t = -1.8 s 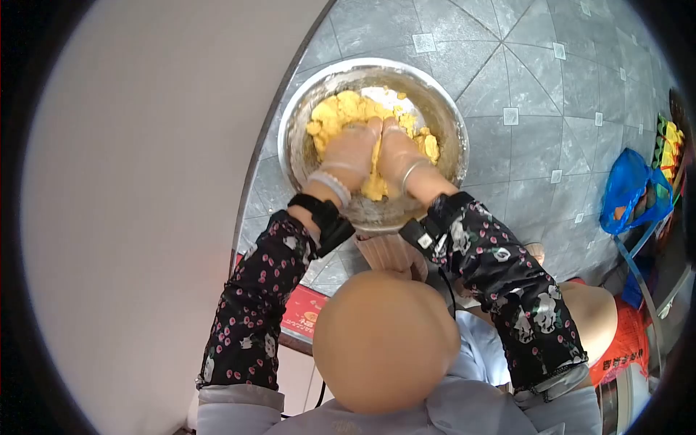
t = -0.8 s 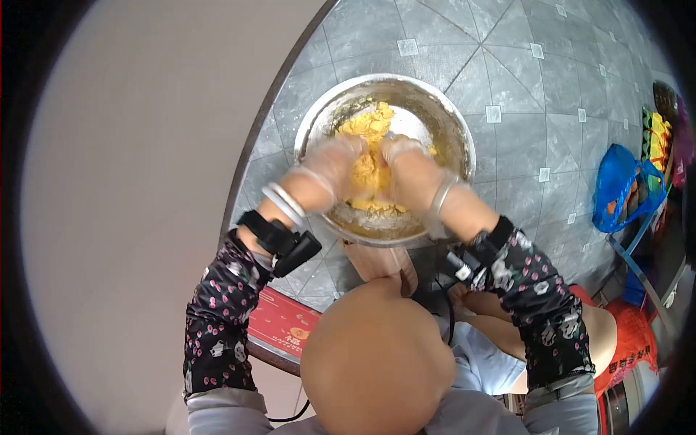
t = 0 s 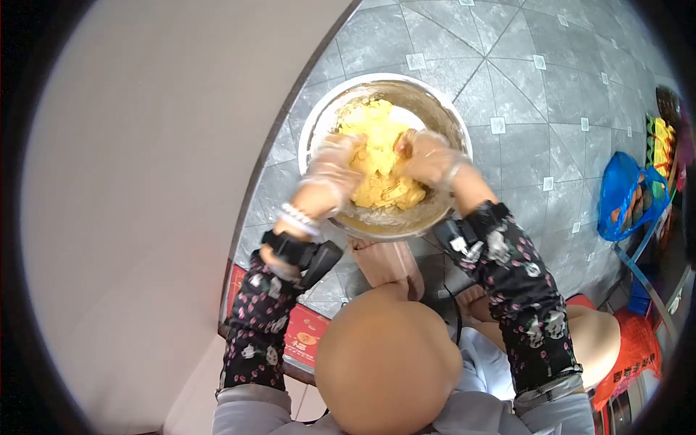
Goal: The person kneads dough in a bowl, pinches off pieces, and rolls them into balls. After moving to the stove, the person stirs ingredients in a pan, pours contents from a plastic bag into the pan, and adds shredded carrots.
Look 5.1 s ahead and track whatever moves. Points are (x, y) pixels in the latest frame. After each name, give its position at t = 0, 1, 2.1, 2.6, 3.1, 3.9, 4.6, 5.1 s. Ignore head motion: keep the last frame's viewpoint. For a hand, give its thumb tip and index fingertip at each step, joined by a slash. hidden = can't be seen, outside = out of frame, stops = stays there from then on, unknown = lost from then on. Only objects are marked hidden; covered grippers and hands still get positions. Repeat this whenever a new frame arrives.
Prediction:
large yellow dough mass: (380, 156) (399, 178) (379, 169) (382, 174) (382, 159) (390, 191) (415, 175) (403, 151)
left hand: (353, 161)/(349, 132) (390, 181)/(401, 163) (358, 157)/(355, 136) (367, 189)/(371, 183) (374, 141)/(377, 131) (370, 180)/(374, 161) (424, 171)/(429, 166) (364, 156)/(377, 127)
right hand: (402, 159)/(403, 136) (411, 185)/(408, 167) (374, 122)/(377, 125) (399, 202)/(382, 171) (389, 163)/(390, 138) (375, 178)/(390, 171) (418, 187)/(422, 184) (431, 138)/(438, 129)

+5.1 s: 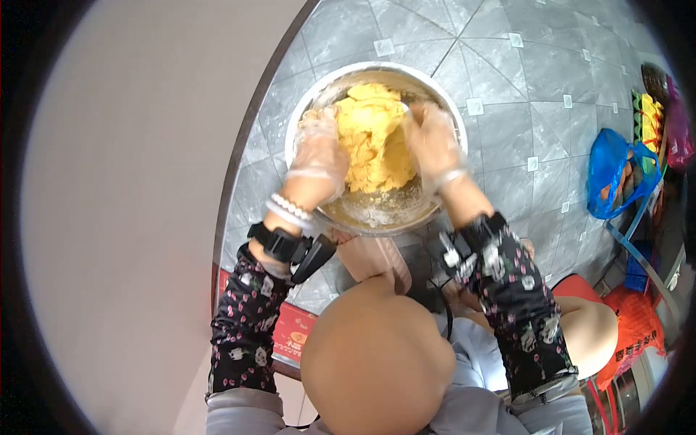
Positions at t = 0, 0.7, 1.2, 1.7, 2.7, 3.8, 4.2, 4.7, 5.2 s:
large yellow dough mass: (373, 139) (351, 175) (364, 159) (360, 149) (392, 173) (362, 152) (367, 176) (379, 170) (379, 159)
left hand: (333, 147)/(345, 116) (346, 171)/(339, 151) (357, 176)/(374, 160) (346, 147)/(348, 132) (386, 196)/(387, 181) (340, 145)/(335, 132) (343, 143)/(347, 146) (366, 199)/(371, 192) (372, 171)/(374, 171)
right hand: (400, 123)/(410, 114) (355, 175)/(371, 165) (384, 177)/(380, 165) (369, 155)/(382, 141) (398, 190)/(400, 179) (364, 102)/(375, 104) (365, 138)/(374, 135) (386, 208)/(384, 203) (384, 192)/(387, 187)

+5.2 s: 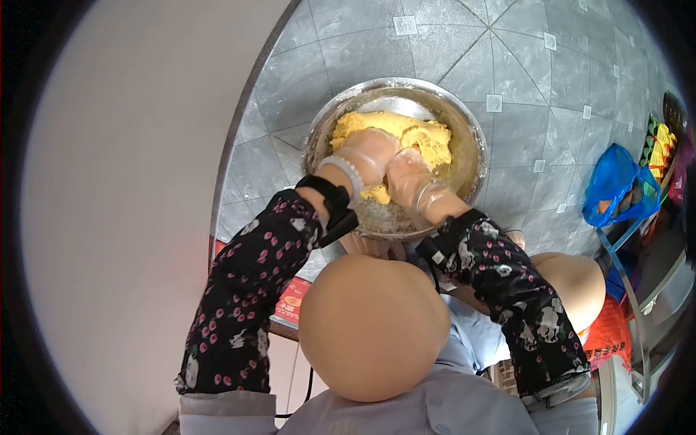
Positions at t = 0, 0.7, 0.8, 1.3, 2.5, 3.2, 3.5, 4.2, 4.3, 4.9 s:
large yellow dough mass: (389, 146) (379, 128) (375, 128) (387, 150) (377, 137) (383, 169) (396, 164) (375, 111) (376, 119) (360, 150)
left hand: (383, 160)/(383, 158) (356, 88)/(350, 82) (358, 83)/(356, 85) (376, 195)/(385, 171) (344, 135)/(345, 131) (379, 189)/(374, 180) (379, 183)/(382, 174) (357, 96)/(368, 83) (346, 115)/(351, 98) (356, 107)/(354, 107)
right hand: (392, 181)/(394, 174) (413, 114)/(425, 101) (408, 123)/(415, 91) (397, 181)/(398, 173) (395, 143)/(396, 129) (393, 191)/(394, 175) (393, 184)/(394, 176) (372, 119)/(382, 101) (393, 128)/(403, 107) (366, 102)/(363, 114)

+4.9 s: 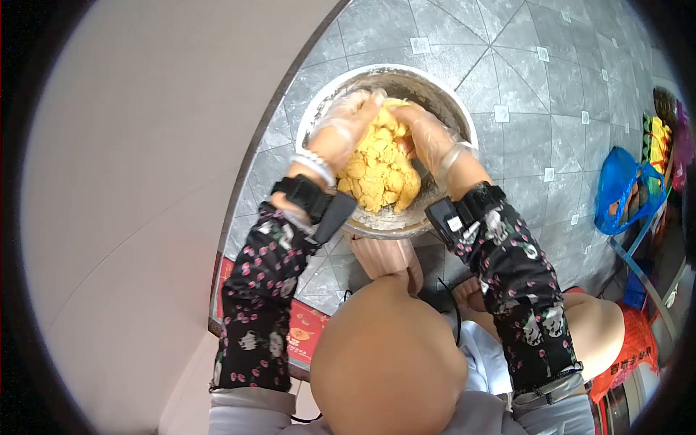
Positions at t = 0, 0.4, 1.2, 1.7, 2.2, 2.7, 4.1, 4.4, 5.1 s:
large yellow dough mass: (381, 158) (373, 154) (378, 158) (396, 162) stops
small yellow dough piece: hidden hidden (400, 148) (388, 138) (348, 129) (401, 146) (372, 139) (367, 145) (358, 156)
left hand: (381, 105)/(377, 110) (389, 181)/(392, 176) (384, 133)/(383, 117) (412, 139)/(409, 117) (326, 93)/(355, 87) (346, 136)/(400, 116) (324, 112)/(409, 112) (324, 115)/(402, 117) (333, 122)/(386, 112)
right hand: (390, 101)/(386, 116) (399, 201)/(401, 179) (397, 172)/(398, 136) (401, 170)/(407, 142) (416, 168)/(421, 142) (398, 140)/(401, 118) (390, 154)/(387, 128) (388, 154)/(391, 147) (375, 167)/(369, 120)

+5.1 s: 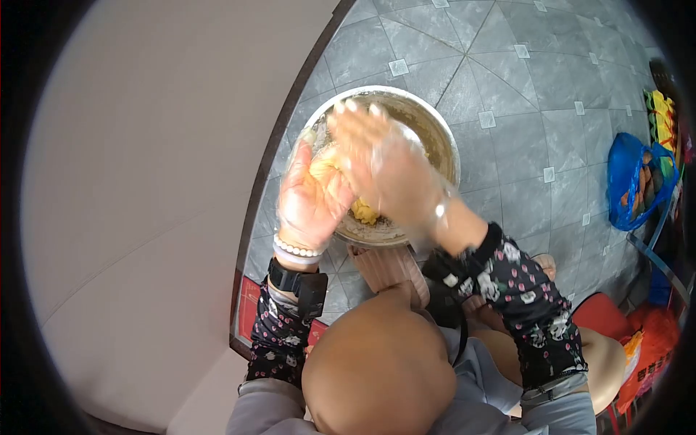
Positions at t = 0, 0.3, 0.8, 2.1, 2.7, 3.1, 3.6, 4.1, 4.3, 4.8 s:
small yellow dough piece: (327, 167) hidden hidden hidden (350, 148) (342, 147) (354, 150) (362, 153) (366, 137) (370, 138)
left hand: (307, 142)/(355, 129) (331, 151)/(375, 143) (335, 142)/(391, 133) (340, 116)/(396, 106) (325, 128)/(352, 111) (351, 144)/(340, 107) (366, 159)/(356, 127) (366, 166)/(358, 138) (369, 149)/(367, 127) (369, 149)/(371, 128)
right hand: (337, 174)/(330, 136) (352, 184)/(326, 144) (327, 205)/(301, 159) (323, 205)/(292, 156) (365, 126)/(356, 111) (368, 153)/(366, 144) (366, 160)/(370, 145) (375, 154)/(371, 130) (379, 142)/(374, 118) (387, 143)/(379, 125)

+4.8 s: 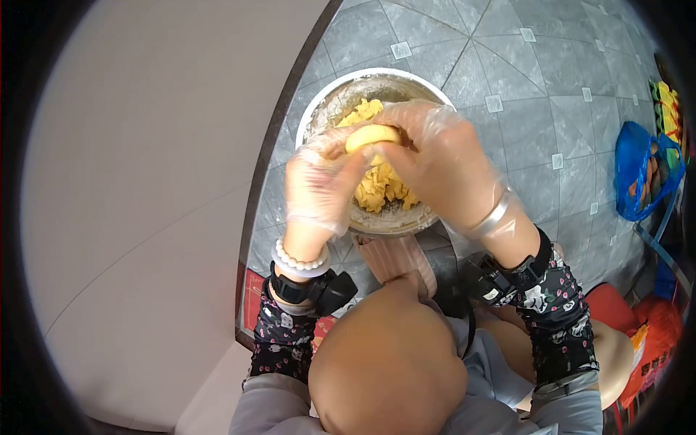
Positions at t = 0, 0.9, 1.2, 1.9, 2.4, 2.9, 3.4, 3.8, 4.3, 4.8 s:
small yellow dough piece: (372, 141) (365, 143) (366, 141) (372, 143) (357, 153) (368, 151) (374, 156) (372, 155) (372, 153) (372, 164)
left hand: (371, 152)/(372, 129) (362, 152)/(363, 128) (368, 146)/(365, 127) (367, 151)/(362, 130) (362, 149)/(361, 136) (367, 146)/(365, 132) (338, 135)/(368, 126) (373, 161)/(372, 149) (370, 160)/(366, 134) (357, 163)/(357, 142)

